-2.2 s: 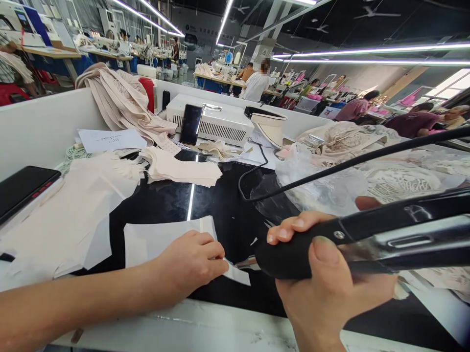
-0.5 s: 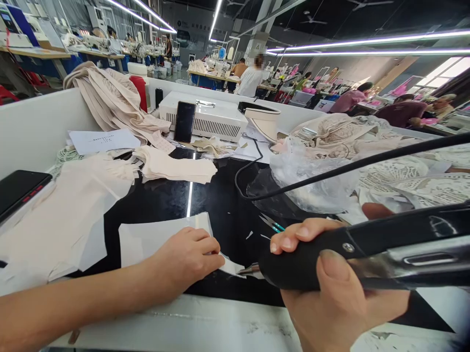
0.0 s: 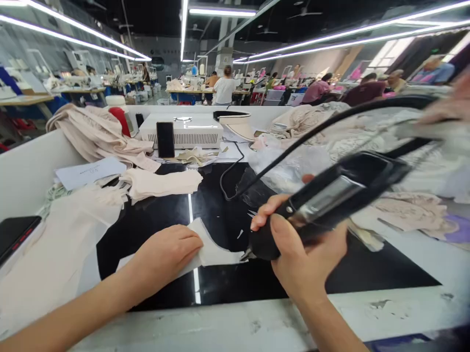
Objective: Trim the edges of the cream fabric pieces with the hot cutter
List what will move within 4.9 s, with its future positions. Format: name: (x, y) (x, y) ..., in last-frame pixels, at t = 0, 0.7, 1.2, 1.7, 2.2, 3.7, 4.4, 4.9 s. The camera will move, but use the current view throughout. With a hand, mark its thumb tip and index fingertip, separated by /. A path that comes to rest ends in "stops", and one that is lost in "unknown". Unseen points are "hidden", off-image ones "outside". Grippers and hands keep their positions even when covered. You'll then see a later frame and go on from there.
black hot cutter: (327, 203) (285, 185) (267, 180) (262, 180) (261, 179) (261, 182) (266, 189) (267, 196)
cream fabric piece: (192, 248) (197, 270) (198, 276) (196, 278) (197, 279) (196, 279) (195, 280) (194, 283)
left hand: (199, 246)/(203, 252) (208, 256)/(212, 231) (211, 267)/(210, 237) (208, 269)/(207, 239) (211, 270)/(209, 240) (206, 260)/(209, 241) stops
right hand: (264, 207)/(296, 197) (248, 187)/(267, 178) (231, 185)/(248, 177) (228, 187)/(247, 177) (227, 187)/(246, 183) (226, 190)/(246, 183) (228, 197)/(244, 189) (229, 204)/(247, 194)

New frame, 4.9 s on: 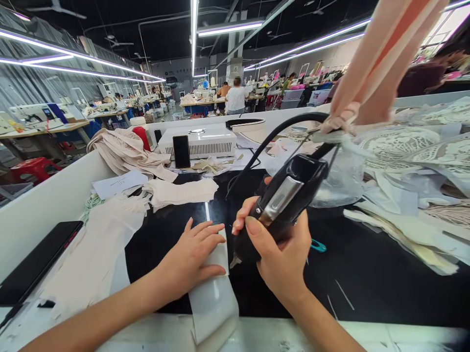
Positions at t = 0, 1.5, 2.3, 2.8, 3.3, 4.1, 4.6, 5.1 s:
black hot cutter: (280, 203) (290, 218) (254, 179) (244, 177) (245, 178) (274, 185) (263, 192) (259, 194)
cream fabric piece: (214, 293) (200, 295) (200, 294) (201, 294) (199, 293) (198, 291) (199, 291) (201, 295)
left hand: (222, 270)/(225, 247) (200, 255)/(213, 252) (199, 260)/(214, 255) (199, 261)/(213, 255) (200, 255)/(211, 256) (198, 260)/(212, 257) (206, 266)/(217, 266) (209, 273)/(221, 270)
right hand: (242, 211)/(259, 201) (246, 222)/(267, 200) (218, 190)/(238, 175) (211, 188)/(227, 173) (211, 190)/(228, 176) (232, 195)/(251, 178) (223, 201)/(242, 185) (222, 202)/(239, 190)

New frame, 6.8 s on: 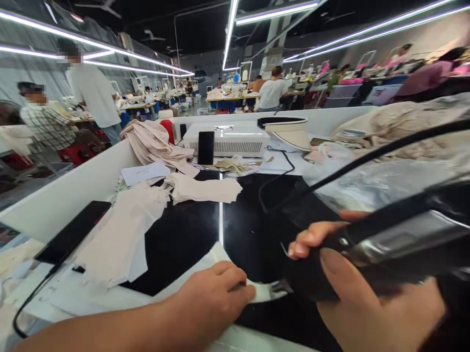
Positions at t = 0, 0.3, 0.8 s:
black hot cutter: hidden (416, 242) (407, 247)
cream fabric piece: (211, 269) (212, 279) (212, 276)
left hand: (242, 298)/(251, 300) (240, 303)/(260, 302) (237, 304)/(262, 302)

